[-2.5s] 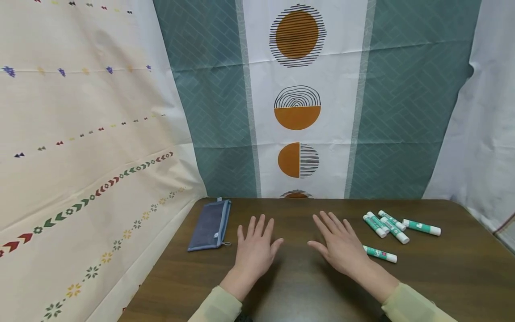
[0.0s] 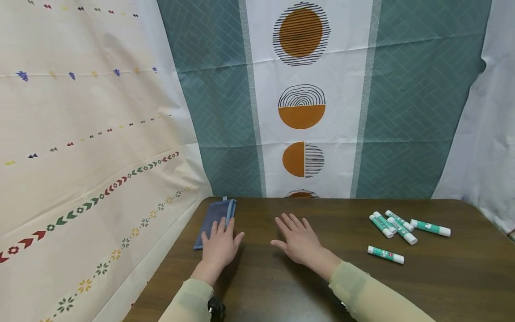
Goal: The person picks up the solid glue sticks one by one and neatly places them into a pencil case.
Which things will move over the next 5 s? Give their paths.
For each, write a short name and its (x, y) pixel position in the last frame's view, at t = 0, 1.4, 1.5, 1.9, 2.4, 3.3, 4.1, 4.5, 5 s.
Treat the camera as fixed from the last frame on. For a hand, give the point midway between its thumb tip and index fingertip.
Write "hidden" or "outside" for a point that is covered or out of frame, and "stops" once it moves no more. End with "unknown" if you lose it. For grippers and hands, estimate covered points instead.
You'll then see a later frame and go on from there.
blue mesh pencil case: (216, 223) (219, 224) (220, 224) (226, 224) (238, 225) (254, 225) (267, 225) (281, 225) (291, 225)
left hand: (235, 227) (232, 236) (233, 236) (238, 238) (251, 241) (265, 243) (277, 245) (287, 247) (298, 249)

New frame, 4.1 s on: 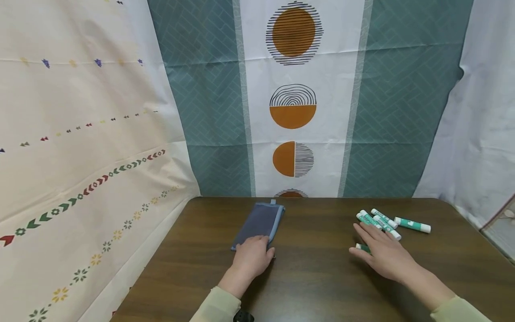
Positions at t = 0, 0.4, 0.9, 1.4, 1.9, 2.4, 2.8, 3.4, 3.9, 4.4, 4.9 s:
blue mesh pencil case: (259, 225) (273, 225) (284, 225) (293, 224) (293, 225) (293, 225) (293, 226) (294, 224) stops
green and white glue stick: (364, 248) (364, 248) (364, 248) (364, 248) (364, 248) (364, 248) (370, 252) (358, 242) (340, 239) (324, 234) (316, 232)
left hand: (268, 245) (278, 247) (289, 248) (297, 248) (295, 247) (292, 247) (287, 249) (286, 246) (285, 245) (285, 238) (285, 235)
right hand: (350, 239) (363, 245) (369, 249) (372, 253) (375, 256) (375, 259) (376, 258) (363, 250) (344, 246) (327, 241) (320, 238)

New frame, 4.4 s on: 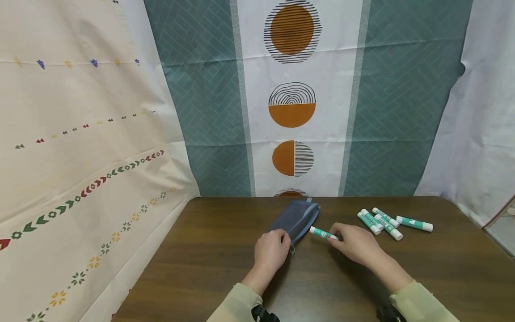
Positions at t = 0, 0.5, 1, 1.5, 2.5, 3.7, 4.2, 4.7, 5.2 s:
green and white glue stick: (324, 234) (317, 232) (307, 229) (301, 230) (298, 230) (291, 230) stops
right hand: (328, 240) (320, 238) (310, 234) (304, 235) (301, 238) (294, 236) stops

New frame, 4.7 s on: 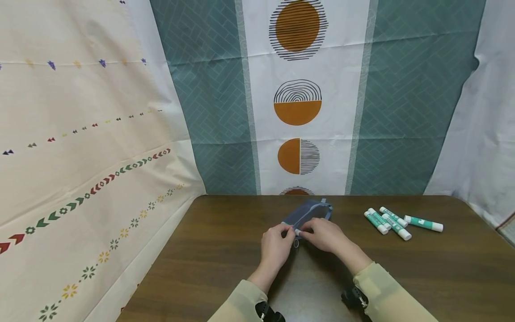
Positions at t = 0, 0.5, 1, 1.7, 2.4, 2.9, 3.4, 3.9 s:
right hand: (297, 235) (300, 235) (299, 238) (302, 239) (324, 235) (362, 227) (383, 223) (395, 225)

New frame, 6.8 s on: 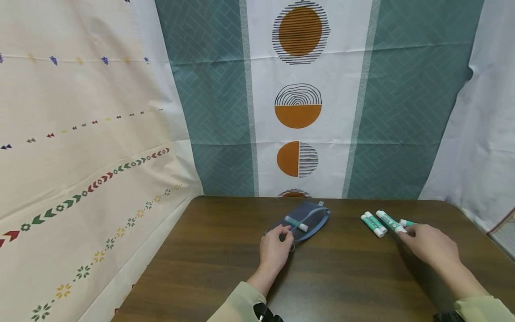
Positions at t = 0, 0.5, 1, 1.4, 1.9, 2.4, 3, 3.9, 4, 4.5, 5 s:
green and white glue stick: (391, 223) (384, 216) (362, 220) (345, 224) (327, 228) (317, 230) (307, 231) (302, 228) (301, 228) (298, 227) (297, 226)
right hand: (401, 235) (392, 224) (369, 228) (353, 233) (334, 238) (325, 239) (316, 239) (309, 236) stops

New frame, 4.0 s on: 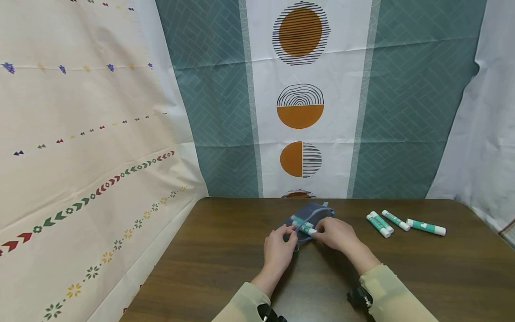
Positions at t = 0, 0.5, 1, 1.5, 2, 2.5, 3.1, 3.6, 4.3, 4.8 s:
right hand: (313, 236) (312, 236) (311, 235) (310, 235) (311, 233) (321, 229) (343, 225) (366, 223) (377, 224) (379, 232)

